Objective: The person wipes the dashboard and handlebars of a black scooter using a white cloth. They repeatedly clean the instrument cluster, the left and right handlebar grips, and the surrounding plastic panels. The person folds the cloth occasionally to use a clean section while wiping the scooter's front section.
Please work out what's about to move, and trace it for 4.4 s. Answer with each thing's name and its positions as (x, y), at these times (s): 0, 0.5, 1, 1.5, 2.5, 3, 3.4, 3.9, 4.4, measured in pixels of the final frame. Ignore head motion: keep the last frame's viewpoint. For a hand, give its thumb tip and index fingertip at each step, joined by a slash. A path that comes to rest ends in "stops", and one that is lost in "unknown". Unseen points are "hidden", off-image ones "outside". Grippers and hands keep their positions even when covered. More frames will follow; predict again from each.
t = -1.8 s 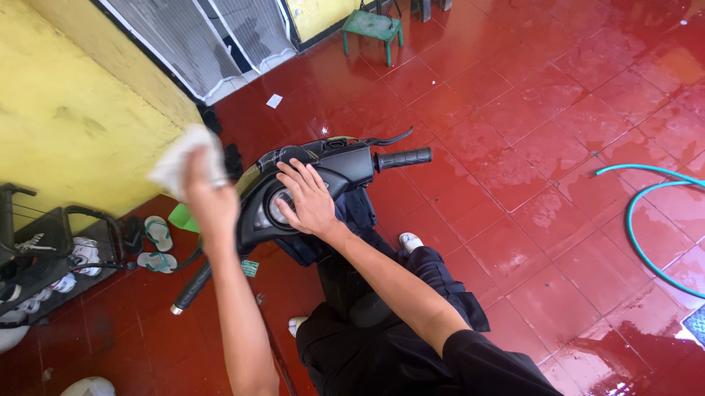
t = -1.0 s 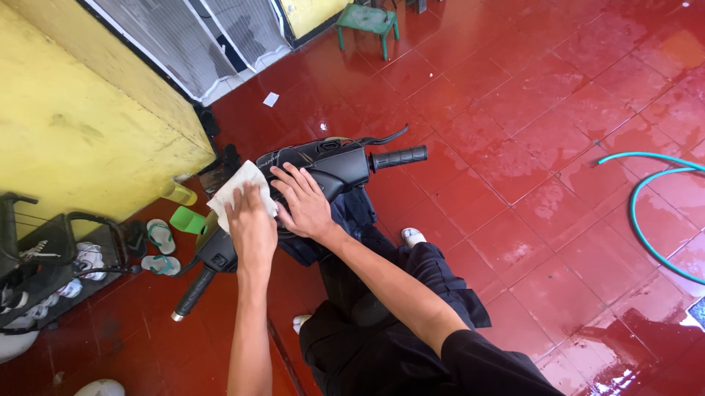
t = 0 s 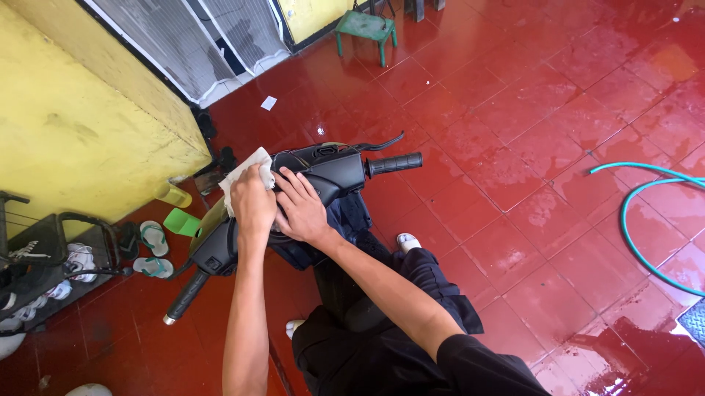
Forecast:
white cloth: (246, 179) (246, 185) (247, 187) (248, 188) (341, 275) (343, 237) (343, 224) (351, 181) (322, 235)
left hand: (263, 185)/(261, 167) (264, 202)/(256, 175) (269, 204)/(259, 177) (267, 202)/(259, 176) (320, 262)/(321, 256) (318, 261)/(351, 233) (264, 250)/(276, 240) (246, 223)/(231, 207) (243, 221)/(231, 206)
right hand: (268, 205)/(274, 195) (272, 205)/(277, 196) (271, 209)/(273, 191) (290, 234)/(277, 207) (346, 256)/(333, 241) (346, 249)/(340, 248) (348, 232)/(351, 220) (342, 216)/(340, 176) (316, 264)/(318, 231)

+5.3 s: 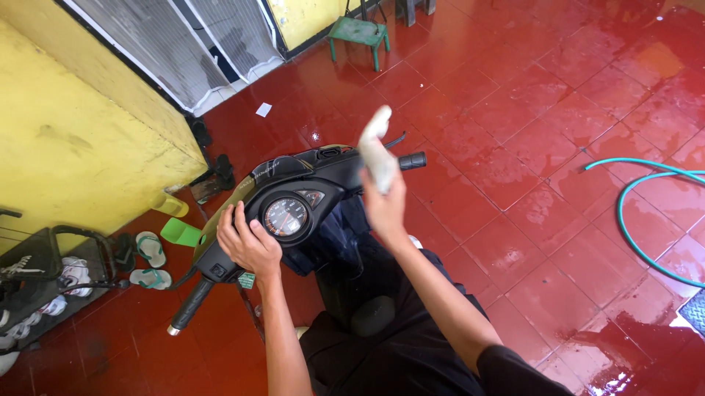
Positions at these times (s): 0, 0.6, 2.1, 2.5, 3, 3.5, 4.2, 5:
white cloth: (377, 151) (336, 186) (338, 148) (324, 173) (319, 204) (304, 244) (286, 278) (249, 350)
left hand: (253, 220)/(242, 201) (254, 219)/(242, 200) (255, 218)/(243, 199) (254, 220)/(242, 199) (253, 220)/(242, 200) (251, 221)/(239, 200) (268, 289)/(269, 285) (329, 347)/(327, 335)
right hand: (358, 172)/(373, 150) (317, 222)/(317, 188) (331, 181)/(336, 143) (318, 206)/(317, 170) (313, 244)/(307, 210) (307, 267)/(304, 249) (292, 295)/(284, 284) (263, 389)/(241, 368)

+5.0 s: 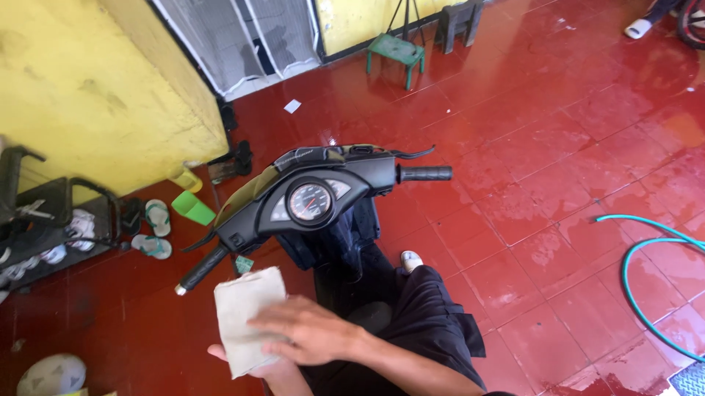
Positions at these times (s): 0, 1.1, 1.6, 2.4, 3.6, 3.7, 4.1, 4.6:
white cloth: (251, 320) (332, 257) (321, 270) (336, 265) (323, 219) (321, 232) (402, 184) (347, 148)
left hand: (322, 340)/(322, 327) (337, 283)/(331, 264) (313, 290)/(305, 270) (297, 282)/(289, 273) (261, 169)/(266, 177) (263, 169)/(265, 176) (289, 174)/(273, 172) (288, 176)/(275, 174)
right hand: (268, 349)/(251, 325) (360, 297)/(332, 255) (340, 270)/(326, 251) (346, 255)/(343, 239) (326, 246)/(320, 207) (329, 244)/(324, 228) (403, 188)/(413, 180) (340, 159)/(345, 151)

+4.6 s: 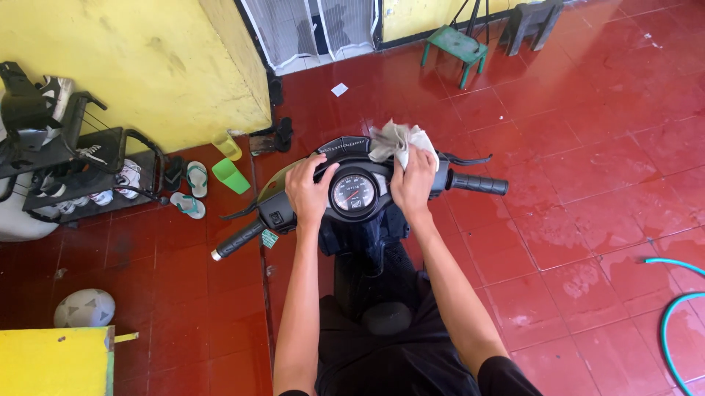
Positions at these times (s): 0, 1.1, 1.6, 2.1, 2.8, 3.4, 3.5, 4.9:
white cloth: (402, 145) (378, 214) (375, 265) (421, 288) (360, 305) (377, 300) (359, 296) (249, 281)
left hand: (338, 164)/(326, 160) (331, 159)/(329, 159) (332, 161)/(331, 161) (374, 272)/(375, 268) (357, 313)/(356, 303) (360, 320)/(361, 306) (365, 318)/(366, 299) (276, 290)/(266, 288)
right hand: (393, 156)/(399, 148) (371, 232)/(379, 212) (391, 262)/(384, 262) (420, 277)/(428, 267) (382, 309)/(391, 281) (389, 328)/(382, 287) (377, 328)/(375, 285) (397, 286)/(390, 261)

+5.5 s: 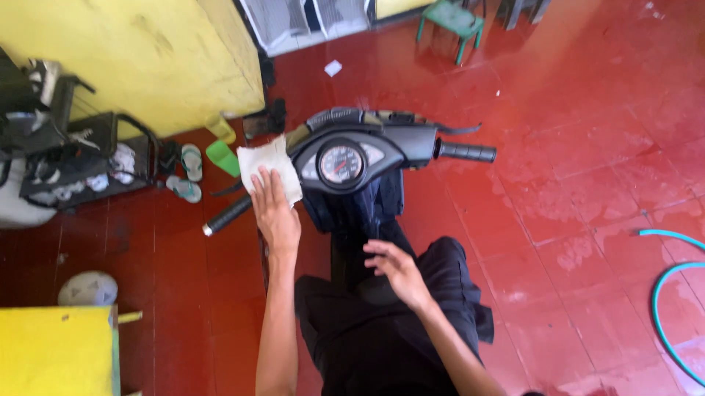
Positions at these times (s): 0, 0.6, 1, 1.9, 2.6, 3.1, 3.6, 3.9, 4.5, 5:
white cloth: (269, 172) (326, 224) (261, 240) (312, 147) (417, 234) (401, 274) (385, 228) (389, 225) (374, 191) (430, 141)
left hand: (289, 211)/(274, 172) (327, 236)/(321, 221) (277, 243)/(255, 240) (331, 171)/(323, 139) (413, 237)/(393, 208) (396, 308)/(388, 241) (386, 239)/(383, 225) (403, 261)/(401, 233) (287, 150)/(277, 137) (284, 149)/(273, 136)
right hand: (380, 259)/(370, 244) (382, 256)/(370, 241) (389, 251)/(378, 237) (396, 248)/(386, 236) (410, 254)/(414, 234) (406, 264)/(397, 251) (402, 230)/(402, 231) (437, 208)/(396, 207) (388, 177)/(373, 182) (404, 165)/(411, 155)

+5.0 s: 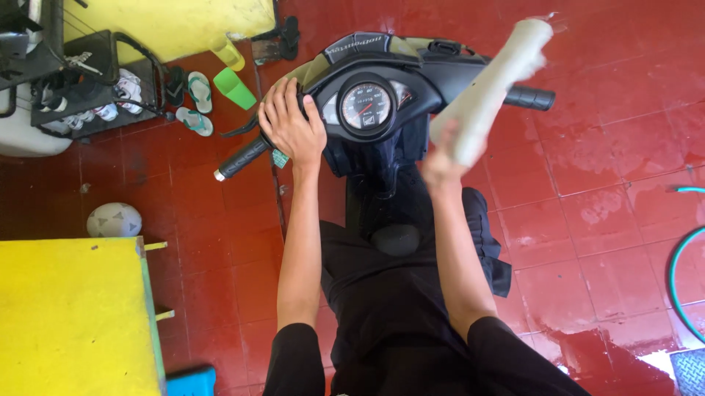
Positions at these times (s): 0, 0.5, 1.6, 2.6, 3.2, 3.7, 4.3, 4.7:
white cloth: (489, 90) (431, 94) (391, 141) (469, 67) (455, 86) (426, 109) (389, 144) (393, 159)
right hand: (452, 120)/(462, 107) (380, 118)/(409, 86) (358, 168)/(381, 136) (444, 96)/(457, 48) (426, 134)/(438, 77) (398, 153)/(405, 102) (372, 181)/(376, 139) (400, 164)/(398, 152)

